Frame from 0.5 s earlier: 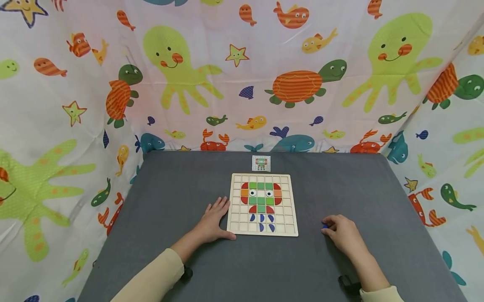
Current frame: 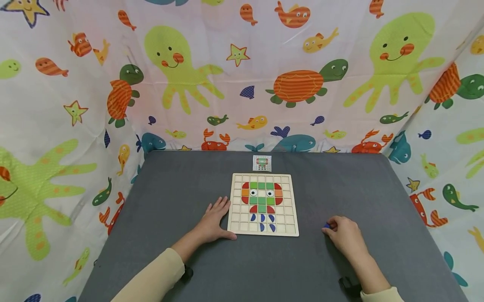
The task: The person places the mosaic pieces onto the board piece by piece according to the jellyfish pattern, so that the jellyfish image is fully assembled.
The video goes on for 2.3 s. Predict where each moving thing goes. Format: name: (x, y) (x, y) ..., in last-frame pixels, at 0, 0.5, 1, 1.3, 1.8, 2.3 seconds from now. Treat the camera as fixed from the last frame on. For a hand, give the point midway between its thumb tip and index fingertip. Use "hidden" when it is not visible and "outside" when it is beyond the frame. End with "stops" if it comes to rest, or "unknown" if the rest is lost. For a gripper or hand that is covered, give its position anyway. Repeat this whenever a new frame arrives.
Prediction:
blue semicircle mosaic piece: (327, 226) (318, 217) (297, 214) (288, 212) (272, 216) (260, 221)
right hand: (326, 226) (317, 217) (296, 213) (287, 212) (272, 216) (259, 222)

